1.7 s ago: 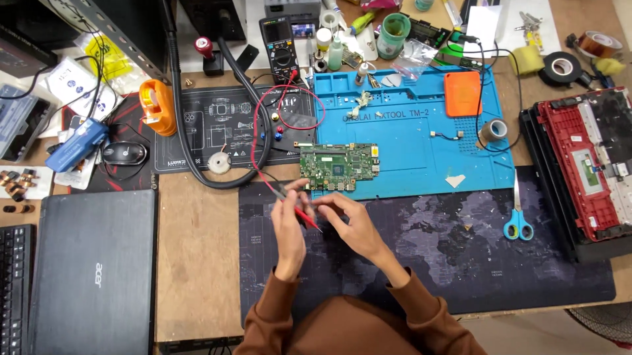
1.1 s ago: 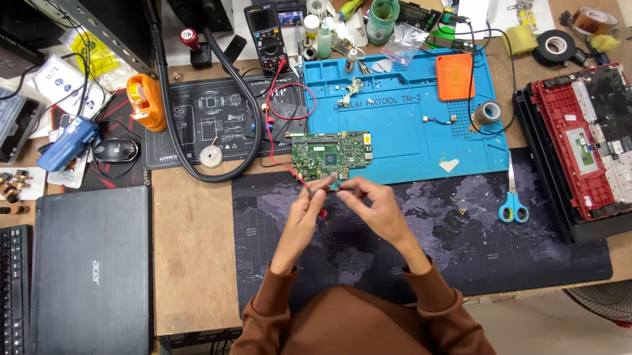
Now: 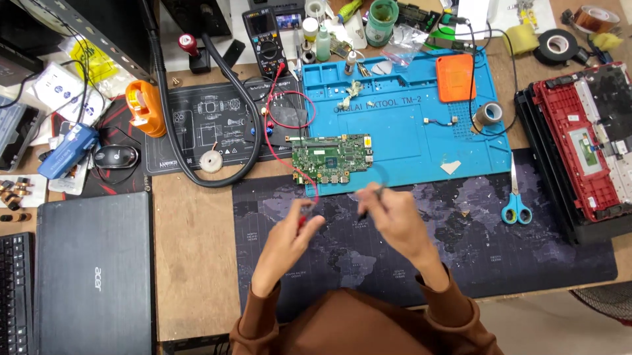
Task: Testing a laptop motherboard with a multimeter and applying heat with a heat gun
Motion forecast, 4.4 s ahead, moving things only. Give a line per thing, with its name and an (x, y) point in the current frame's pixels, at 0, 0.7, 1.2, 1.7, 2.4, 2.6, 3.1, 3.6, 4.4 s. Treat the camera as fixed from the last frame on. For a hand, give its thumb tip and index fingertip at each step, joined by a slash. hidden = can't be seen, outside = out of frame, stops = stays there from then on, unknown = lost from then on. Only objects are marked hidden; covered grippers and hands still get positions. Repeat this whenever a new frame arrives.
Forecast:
red multimeter probe: (303, 217) (327, 201) (443, 182) (411, 193) (390, 138) (386, 135) (386, 137) stops
black multimeter probe: (367, 204) (317, 235) (181, 236) (239, 196) (326, 145) (331, 143) (336, 144) (338, 146) (269, 151)
left hand: (322, 222)/(314, 209) (313, 213)/(330, 189) (139, 234)/(166, 218) (242, 195)/(233, 172) (334, 145)/(336, 142) (338, 144)/(342, 138) (343, 143)/(346, 135) (345, 142)/(348, 137) (280, 147)/(280, 144)
right hand: (360, 198)/(359, 216) (324, 209)/(322, 205) (459, 180)/(458, 174) (409, 164)/(398, 195) (379, 136)/(374, 131) (377, 135)/(372, 132) (374, 136)/(370, 137) stops

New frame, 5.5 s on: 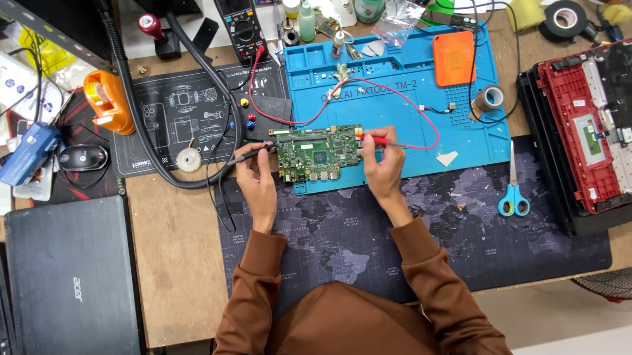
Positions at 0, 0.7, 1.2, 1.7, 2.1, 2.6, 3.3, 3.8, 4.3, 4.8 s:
red multimeter probe: (381, 141) (319, 170) (319, 169) (305, 178) (294, 176) (297, 176) (285, 167) (289, 103) (304, 142) (339, 150)
black multimeter probe: (248, 155) (260, 181) (262, 182) (254, 180) (252, 180) (253, 180) (232, 188) (233, 187) (239, 185) (274, 165)
green laptop motherboard: (318, 153) (318, 153) (318, 153) (318, 153) (318, 151) (318, 151) (320, 150) (329, 139) (327, 179) (330, 175)
left hand: (261, 150)/(262, 146) (272, 175)/(276, 170) (273, 176)/(279, 169) (262, 175)/(269, 168) (261, 175)/(267, 168) (262, 175)/(267, 168) (237, 183)/(242, 173) (237, 182)/(243, 174) (246, 180)/(251, 174) (288, 162)/(292, 157)
right hand: (367, 136)/(364, 136) (308, 169)/(308, 166) (308, 168)/(307, 165) (288, 186)/(286, 179) (274, 195)/(284, 182) (276, 193)/(287, 184) (280, 178)/(280, 170) (299, 125)/(291, 131) (286, 161)/(305, 163) (325, 155)/(319, 148)

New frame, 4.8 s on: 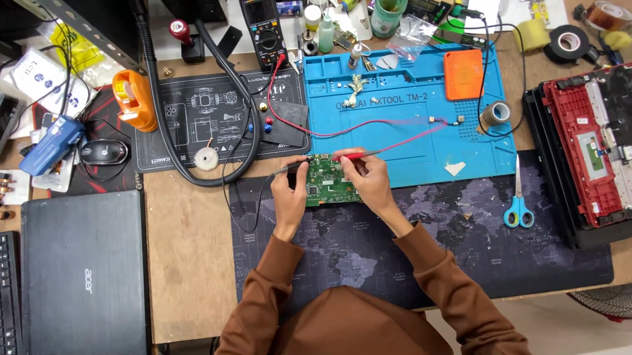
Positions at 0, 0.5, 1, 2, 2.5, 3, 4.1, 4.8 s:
black multimeter probe: (290, 168) (287, 166) (287, 167) (295, 166) (296, 167) (276, 185) (282, 186) (289, 188)
left hand: (304, 165)/(307, 161) (299, 162)/(304, 161) (302, 164)/(305, 164) (309, 162)/(312, 158) (309, 163)/(313, 157) (291, 183)/(296, 180) (297, 184)/(302, 184) (300, 184)/(304, 181)
right hand: (340, 160)/(334, 153) (333, 165)/(332, 162) (333, 165)/(332, 162) (332, 165)/(331, 162) (332, 165)/(331, 163) (333, 165)/(332, 164) (332, 164)/(332, 163) (351, 162)/(347, 157)

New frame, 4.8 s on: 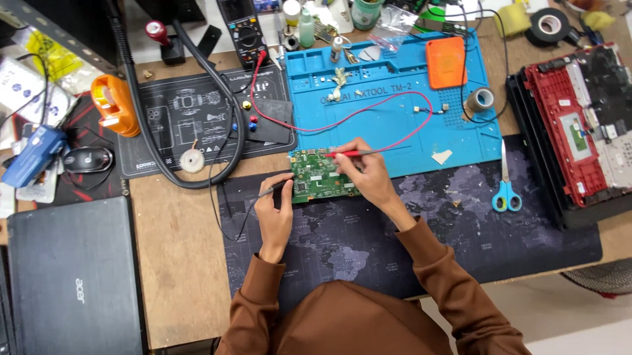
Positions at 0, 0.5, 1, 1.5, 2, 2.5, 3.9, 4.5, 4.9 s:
red multimeter probe: (352, 154) (389, 176) (388, 179) (387, 179) stops
black multimeter probe: (276, 186) (326, 188) (331, 188) (331, 187) (331, 188) (333, 189) (336, 189) (336, 189) (323, 192)
left hand: (288, 182)/(291, 178) (343, 182)/(348, 177) (344, 183)/(347, 179) (344, 183)/(347, 181) (345, 183)/(347, 182) (345, 181)/(349, 174) (347, 181)/(352, 177) (347, 181)/(352, 176) (337, 186)/(341, 182)
right hand: (337, 157)/(334, 152) (378, 175)/(378, 174) (377, 180)/(378, 179) (376, 179)/(377, 177) (375, 179)/(376, 177) (378, 174)/(377, 172) stops

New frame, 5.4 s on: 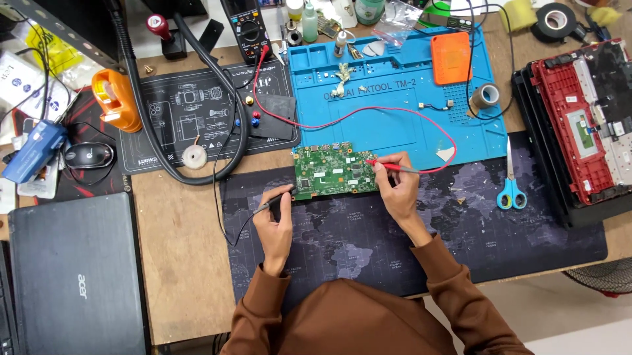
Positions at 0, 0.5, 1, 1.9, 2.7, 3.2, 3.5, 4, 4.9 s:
red multimeter probe: (392, 167) (378, 153) stops
black multimeter probe: (275, 200) (273, 199) (274, 198) (274, 200) (274, 200) (278, 165) (278, 164) (271, 165) (310, 206)
left hand: (286, 195)/(290, 190) (288, 191)/(293, 188) (288, 190)/(292, 187) (288, 191)/(292, 188) (288, 196)/(293, 193) (294, 168)/(290, 167) (292, 168)/(289, 167) (286, 168)/(283, 168) (307, 197)/(317, 191)
right hand: (378, 164)/(378, 162) (364, 154)/(365, 153) stops

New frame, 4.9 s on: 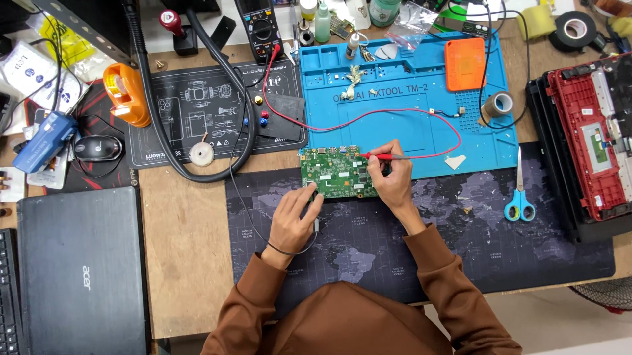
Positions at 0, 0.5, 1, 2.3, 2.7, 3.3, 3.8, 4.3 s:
red multimeter probe: (385, 157) (384, 157) (385, 157) (403, 155) (424, 171) (417, 170) (418, 172) (357, 142)
black multimeter probe: (315, 210) (322, 209) (323, 212) (328, 147) (329, 147) (327, 147) (311, 145) (229, 156)
left hand: (313, 201)/(323, 195) (315, 200)/(326, 199) (316, 204)/(327, 202) (339, 147)/(340, 148) (339, 146)/(341, 148) (335, 146)/(337, 147) (326, 147)/(327, 145) (244, 164)/(244, 149)
right hand: (372, 157)/(372, 155) (372, 157)/(372, 155) (372, 157)/(372, 155) (392, 153)/(391, 152) (413, 169)/(412, 168) (406, 169)/(404, 168) (429, 157)/(409, 172) (355, 148)/(347, 147)

